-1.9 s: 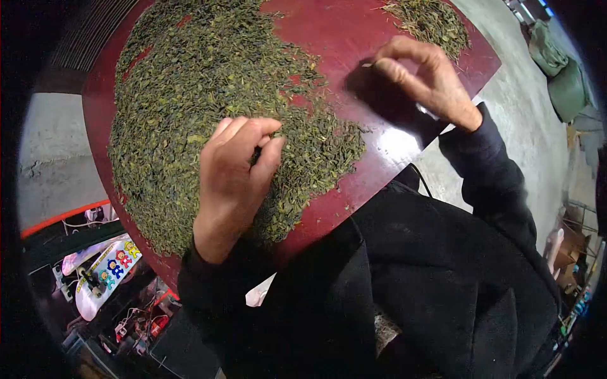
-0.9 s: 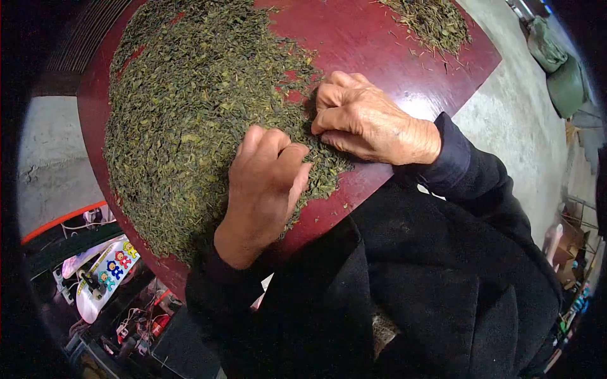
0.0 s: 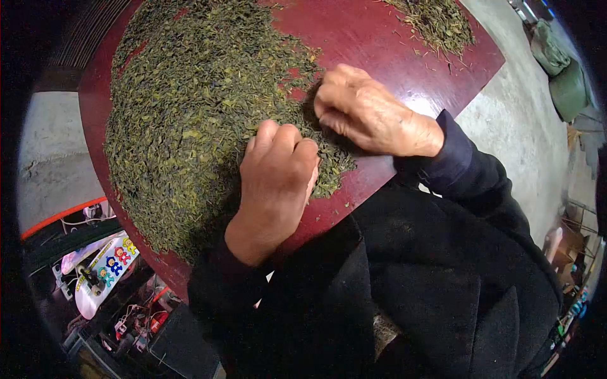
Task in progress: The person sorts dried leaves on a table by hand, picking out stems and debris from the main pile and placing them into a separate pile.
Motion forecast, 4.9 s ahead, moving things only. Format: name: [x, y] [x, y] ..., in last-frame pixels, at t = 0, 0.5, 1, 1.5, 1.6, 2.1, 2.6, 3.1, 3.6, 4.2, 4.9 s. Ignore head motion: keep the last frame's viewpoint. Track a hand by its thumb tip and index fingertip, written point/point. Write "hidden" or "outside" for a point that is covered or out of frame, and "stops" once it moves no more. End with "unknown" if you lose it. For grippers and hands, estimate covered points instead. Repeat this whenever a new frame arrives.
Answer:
small dried stem piece: hidden hidden hidden [320, 126] [320, 125] [326, 116] [335, 69] hidden hidden hidden hidden
left hand: [305, 161]/[312, 151] [303, 160]/[302, 157] [321, 130]/[318, 130] [309, 129]/[305, 131] [309, 127]/[306, 132] [313, 119]/[319, 127] [328, 82]/[329, 85] [360, 65]/[356, 68] [311, 137]/[310, 138] [300, 140]/[295, 146] [291, 136]/[294, 135]
right hand: [324, 116]/[326, 113] [343, 108]/[349, 110] [337, 105]/[341, 110] [346, 91]/[343, 100] [351, 89]/[349, 98] [352, 114]/[333, 115] [367, 122]/[361, 116] [369, 127]/[366, 119] [362, 131]/[359, 123] [336, 131]/[338, 124] [326, 128]/[324, 124]

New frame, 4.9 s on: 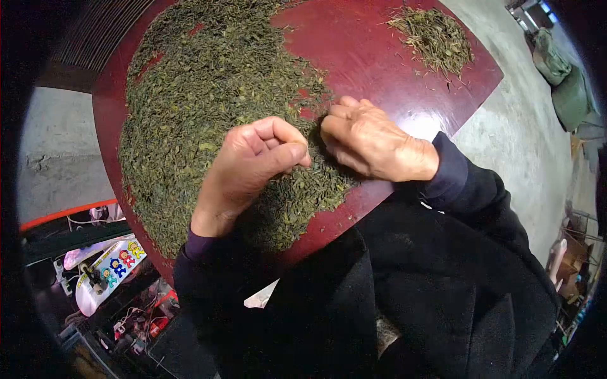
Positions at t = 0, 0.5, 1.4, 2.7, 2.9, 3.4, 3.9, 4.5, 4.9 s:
small dark green leaf fragment: [309, 167] [317, 122] [345, 126] hidden hidden hidden hidden hidden hidden
left hand: [300, 152]/[303, 151] [307, 128]/[313, 127] [330, 128]/[337, 124] [263, 133]/[265, 129] [246, 156]/[252, 155] [323, 148]/[320, 149] [328, 148]/[325, 146] [307, 167]/[305, 170] [303, 177]/[301, 180]
right hand: [332, 146]/[331, 142] [331, 106]/[315, 122] [357, 77]/[325, 103] [383, 70]/[347, 86] [407, 65]/[383, 55] [360, 134]/[358, 124] [354, 140]/[355, 135] [347, 145]/[339, 139] [331, 132]/[312, 139]

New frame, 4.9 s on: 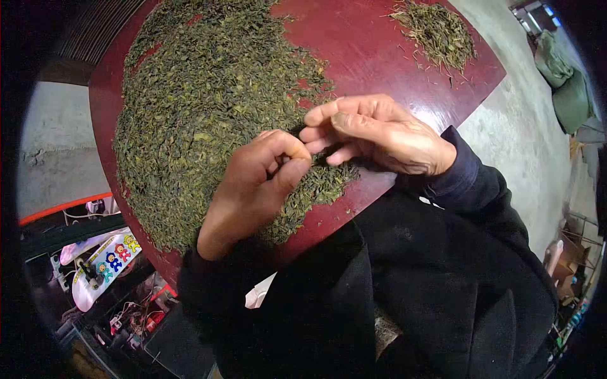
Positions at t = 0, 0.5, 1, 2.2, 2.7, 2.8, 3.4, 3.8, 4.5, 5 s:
small olive leaf fragment: [309, 159] [317, 146] [320, 153] hidden hidden hidden hidden hidden hidden hidden
left hand: [301, 168]/[299, 172] [304, 154]/[307, 157] [298, 137]/[305, 139] [282, 156]/[284, 151] [284, 158]/[286, 155] [284, 161]/[283, 157] [295, 167]/[295, 164] [303, 164]/[311, 157] [301, 167]/[302, 167] [297, 167]/[297, 168]
right hand: [331, 121]/[311, 129] [332, 108]/[296, 140] [334, 95]/[303, 133] [332, 140]/[304, 125] [336, 138]/[302, 107] [339, 138]/[295, 106] [340, 113]/[307, 74] [350, 107]/[313, 68] [356, 108]/[314, 75] [445, 44]/[442, 9]

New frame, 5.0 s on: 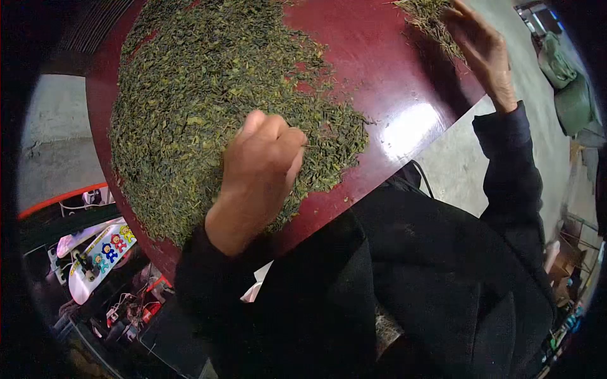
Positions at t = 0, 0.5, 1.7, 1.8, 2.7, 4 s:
left hand: [293, 152]/[293, 152] [303, 142]/[304, 141] [303, 143]/[303, 141] [302, 141]/[301, 141] [296, 125]/[298, 129] [224, 116]/[232, 106]
right hand: [449, 32]/outside [397, 68]/[386, 32] [351, 131]/[340, 113] [349, 131]/[339, 114] [339, 83]/[305, 108] [456, 17]/[417, 25]

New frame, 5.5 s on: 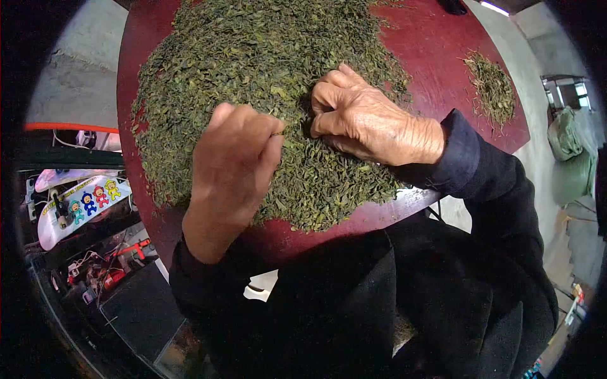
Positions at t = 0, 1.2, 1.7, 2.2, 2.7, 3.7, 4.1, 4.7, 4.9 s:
left hand: [271, 138]/[278, 132] [288, 130]/[292, 123] [289, 133]/[285, 132] [288, 126]/[289, 125] [287, 122]/[289, 120] [276, 121]/[280, 106] [282, 113]/[288, 102] [281, 109]/[280, 110] [280, 111]/[280, 110]
right hand: [327, 136]/[332, 133] [376, 121]/[366, 98] [371, 125]/[361, 103] [339, 116]/[330, 101] [360, 112]/[343, 71] [384, 79]/[365, 65] [351, 94]/[339, 81] [334, 96]/[333, 90] [336, 92]/[336, 88]

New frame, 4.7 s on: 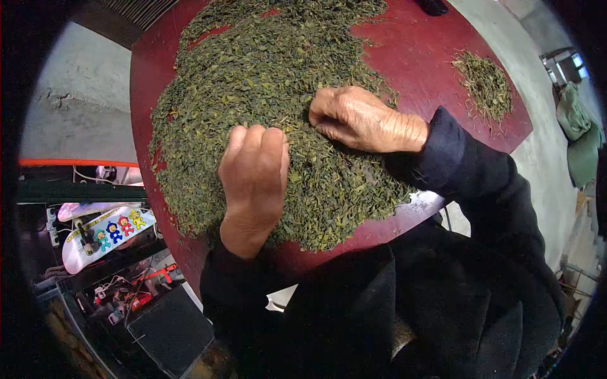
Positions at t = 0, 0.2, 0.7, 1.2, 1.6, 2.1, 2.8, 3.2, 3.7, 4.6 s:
thin pale yellow stem: hidden hidden hidden hidden [284, 127] [284, 124] [311, 115] hidden hidden hidden
left hand: [278, 146]/[277, 148] [276, 148]/[276, 148] [271, 146]/[269, 152] [268, 148]/[264, 146] [272, 138]/[272, 124] [269, 135]/[270, 130] [268, 135]/[270, 133] [267, 138]/[269, 137] [268, 139]/[270, 138] [270, 133]/[273, 119]
right hand: [324, 128]/[322, 122] [325, 124]/[325, 120] [296, 117]/[293, 113] [298, 121]/[296, 120] [299, 124]/[297, 123] [300, 121]/[301, 122] [323, 115]/[327, 117] [454, 89]/[455, 87] [340, 116]/[331, 108] [313, 123]/[309, 117]

